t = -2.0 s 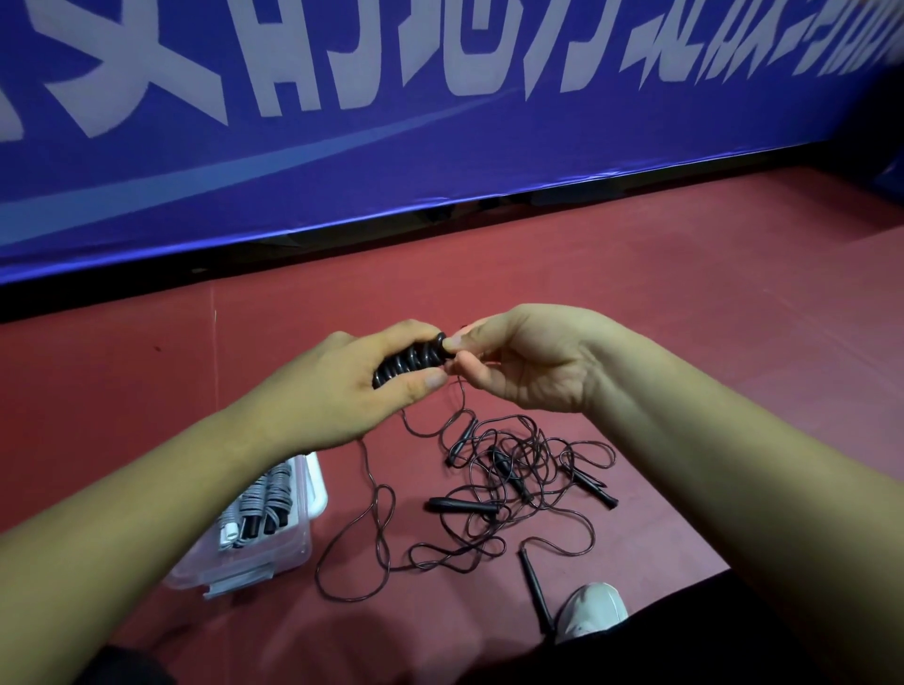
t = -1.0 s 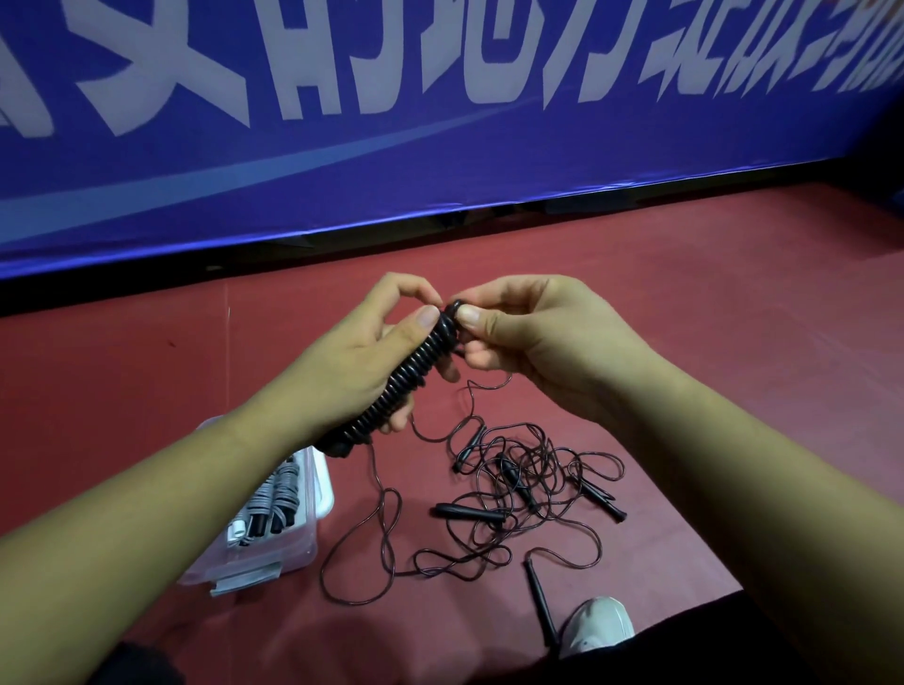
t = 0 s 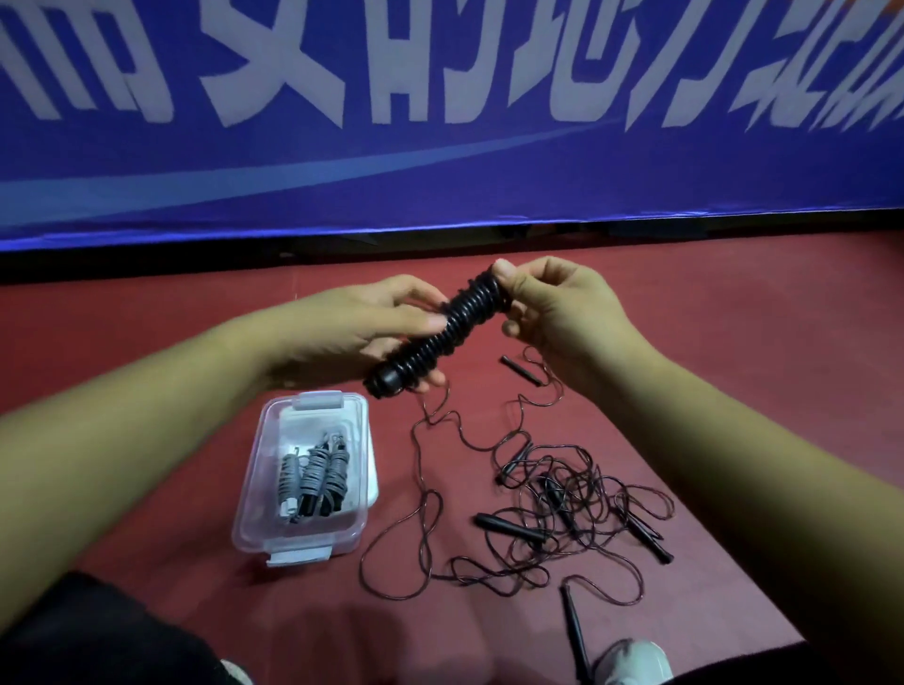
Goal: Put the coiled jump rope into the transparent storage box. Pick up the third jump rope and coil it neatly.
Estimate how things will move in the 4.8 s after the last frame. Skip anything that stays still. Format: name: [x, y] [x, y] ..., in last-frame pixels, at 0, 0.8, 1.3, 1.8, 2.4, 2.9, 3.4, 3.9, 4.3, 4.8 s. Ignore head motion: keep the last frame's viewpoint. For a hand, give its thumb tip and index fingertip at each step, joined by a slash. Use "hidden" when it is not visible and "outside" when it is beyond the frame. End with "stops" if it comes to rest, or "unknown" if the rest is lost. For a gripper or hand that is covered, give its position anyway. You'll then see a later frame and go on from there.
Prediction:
coiled black jump rope: [441, 335] [297, 444] [317, 471] [311, 477] stops
black jump rope with thick handles: [511, 528] [511, 528] [511, 528] [511, 528] [500, 532] [491, 506] [443, 291] [449, 320] [491, 326] [376, 265]
left hand: [453, 334]/[453, 318] [289, 483]/[294, 437] [319, 488]/[296, 468] [397, 404]/[387, 399] [474, 518]/[480, 503] [477, 499]/[477, 491] [437, 322]/[424, 317] [486, 355]/[465, 353] [523, 364]/[514, 379] [410, 294]/[404, 300]
right hand: [493, 266]/[510, 285] [309, 417]/[313, 410] [314, 437]/[313, 435] [445, 413]/[450, 396] [516, 537]/[522, 510] [502, 504]/[504, 494] [587, 387]/[586, 398] [570, 348]/[563, 363] [514, 375]/[525, 391] [590, 390]/[583, 400]

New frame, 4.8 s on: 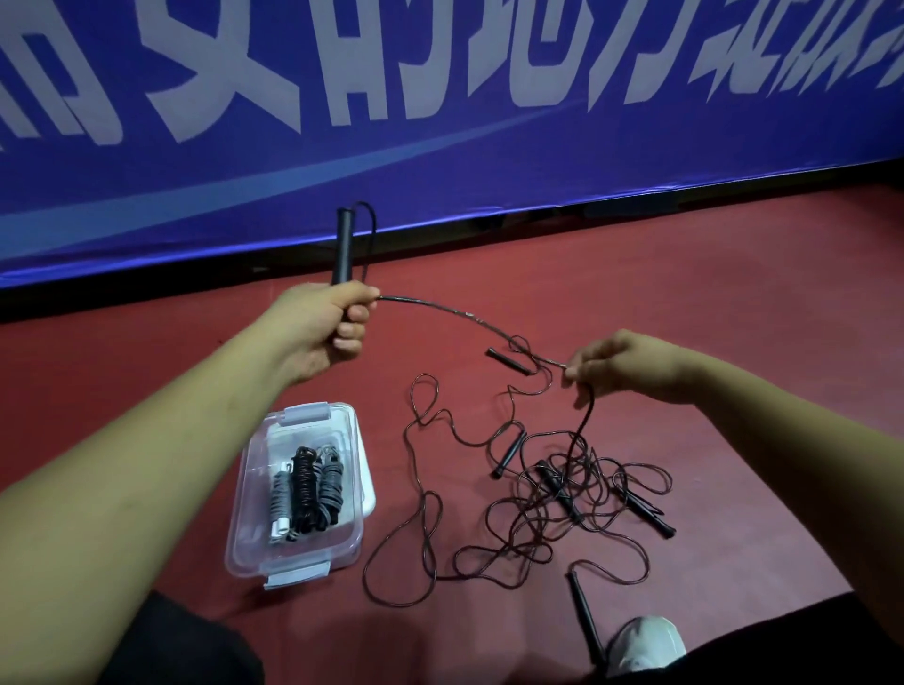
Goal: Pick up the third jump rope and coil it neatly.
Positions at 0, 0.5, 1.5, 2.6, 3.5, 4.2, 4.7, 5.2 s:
black jump rope with thick handles: [343, 268] [412, 283] [400, 308] [438, 296] [460, 313] [355, 273] [402, 287] [354, 252]
left hand: [379, 295]/[372, 302] [445, 310]/[450, 326] [440, 341]/[444, 346] [466, 335]/[471, 329] [484, 350]/[488, 347] [385, 303]/[370, 307] [429, 320]/[432, 308] [395, 287]/[377, 292]
right hand: [573, 374]/[567, 385] [456, 331]/[457, 347] [524, 344]/[531, 365] [494, 352]/[493, 371] [480, 364]/[502, 375] [548, 371]/[554, 385] [509, 358]/[513, 377] [539, 369]/[541, 380]

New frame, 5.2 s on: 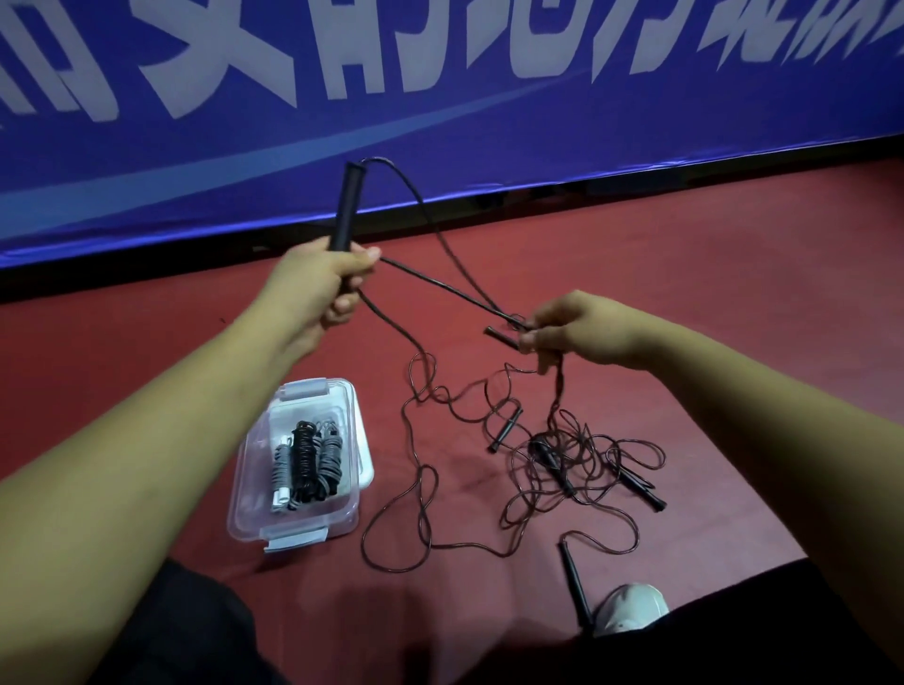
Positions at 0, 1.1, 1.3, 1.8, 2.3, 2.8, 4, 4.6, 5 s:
black jump rope with thick handles: [345, 226] [322, 254] [385, 240] [321, 214] [420, 257] [340, 245] [428, 265] [328, 237] [424, 263]
left hand: [381, 258]/[363, 262] [343, 284]/[341, 271] [409, 272]/[417, 252] [358, 243]/[343, 248] [438, 288]/[446, 284] [359, 273]/[357, 264] [446, 300]/[455, 300] [349, 262]/[348, 252] [448, 299]/[442, 303]
right hand: [524, 340]/[526, 351] [536, 331]/[539, 354] [467, 316]/[471, 339] [525, 352]/[536, 372] [450, 288]/[456, 310] [525, 310]/[525, 331] [459, 285]/[467, 315] [500, 354]/[507, 375] [462, 305]/[474, 332]

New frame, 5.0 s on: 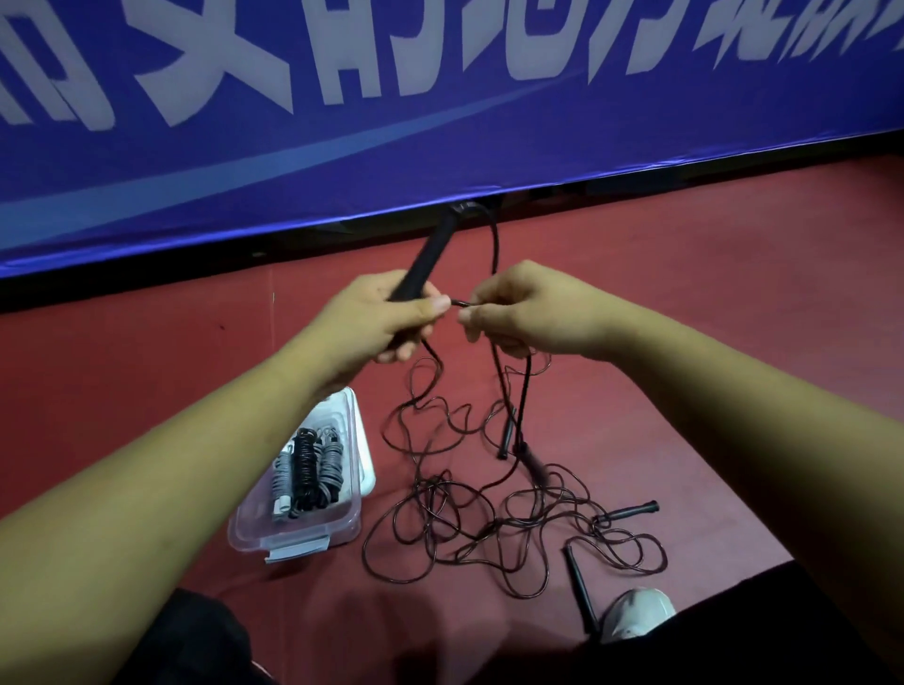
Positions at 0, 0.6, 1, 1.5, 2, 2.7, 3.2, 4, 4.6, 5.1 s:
black jump rope with thick handles: [422, 268] [330, 248] [463, 351] [467, 350] [480, 344] [382, 240] [291, 244] [338, 254] [349, 274] [419, 299]
left hand: [448, 304]/[441, 308] [362, 269]/[357, 263] [471, 351]/[485, 361] [483, 362]/[514, 369] [484, 363]/[528, 363] [420, 272]/[428, 265] [329, 240]/[330, 240] [357, 236]/[383, 240] [380, 308]/[370, 294] [433, 328]/[438, 332]
right hand: [462, 311]/[475, 337] [506, 332]/[509, 354] [502, 262]/[496, 274] [499, 241]/[490, 286] [495, 253]/[525, 300] [504, 278]/[497, 298] [440, 301]/[429, 328] [393, 363]/[391, 399] [456, 310]/[460, 330] [530, 247]/[536, 270]

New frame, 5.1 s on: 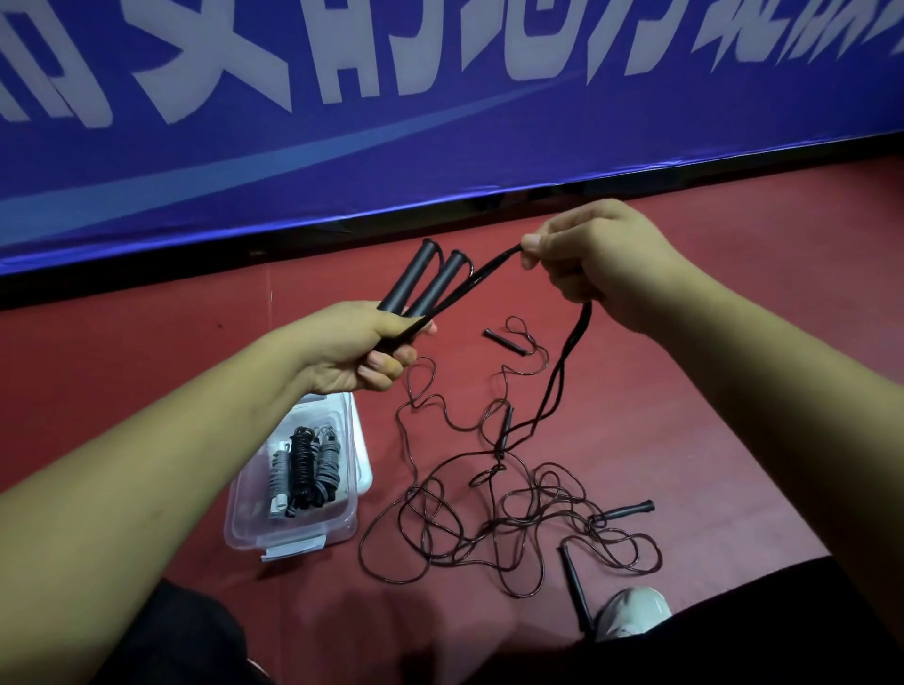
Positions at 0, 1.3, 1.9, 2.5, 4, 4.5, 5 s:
black jump rope with thick handles: [415, 298] [431, 288] [381, 258] [382, 276] [428, 275] [393, 250] [368, 260]
left hand: [430, 327]/[434, 332] [438, 354]/[426, 336] [406, 304]/[393, 257] [393, 320]/[374, 291] [436, 324]/[439, 285] [402, 256]/[387, 262] [375, 272]/[363, 266]
right hand: [526, 247]/[531, 270] [498, 296]/[492, 310] [459, 300]/[469, 335] [457, 309]/[468, 343] [462, 290]/[459, 327] [463, 303]/[467, 330] [472, 304]/[486, 318]

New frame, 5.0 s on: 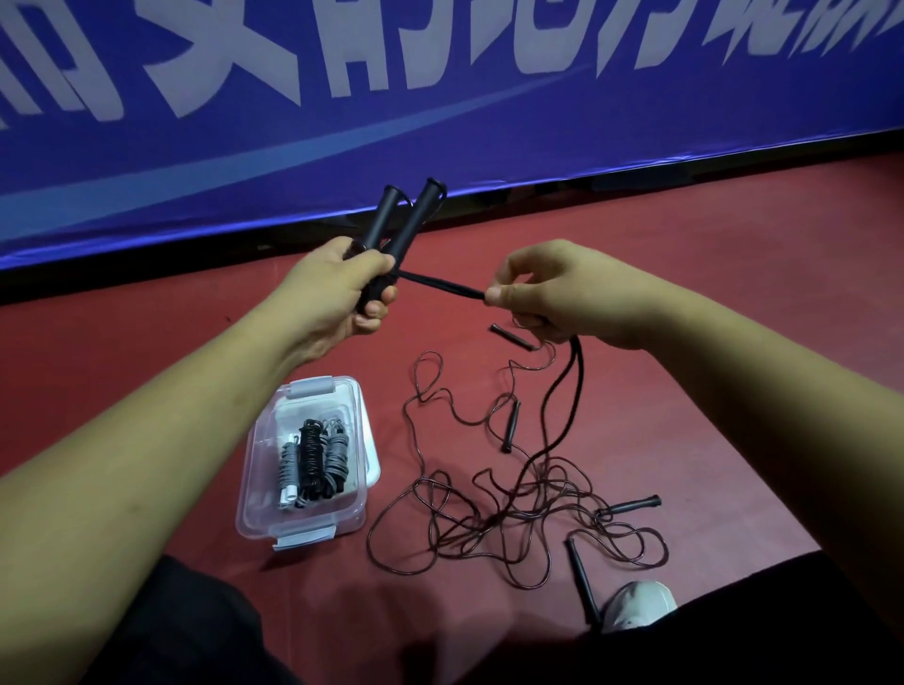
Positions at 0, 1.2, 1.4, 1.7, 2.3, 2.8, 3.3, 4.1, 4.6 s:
black jump rope with thick handles: [384, 251] [471, 387] [478, 352] [458, 281] [385, 248] [375, 268] [435, 309] [469, 382] [476, 301]
left hand: [390, 263]/[378, 258] [459, 403]/[463, 387] [482, 389]/[491, 360] [473, 309]/[483, 258] [402, 252]/[385, 255] [394, 277]/[378, 272] [462, 333]/[417, 316] [463, 407]/[476, 384] [484, 335]/[495, 262]
right hand: [487, 295]/[501, 310] [487, 307]/[488, 301] [504, 315]/[505, 320] [481, 308]/[492, 342] [471, 302]/[491, 322] [467, 290]/[477, 315] [471, 256]/[496, 289] [499, 289]/[523, 278] [515, 282]/[529, 290]

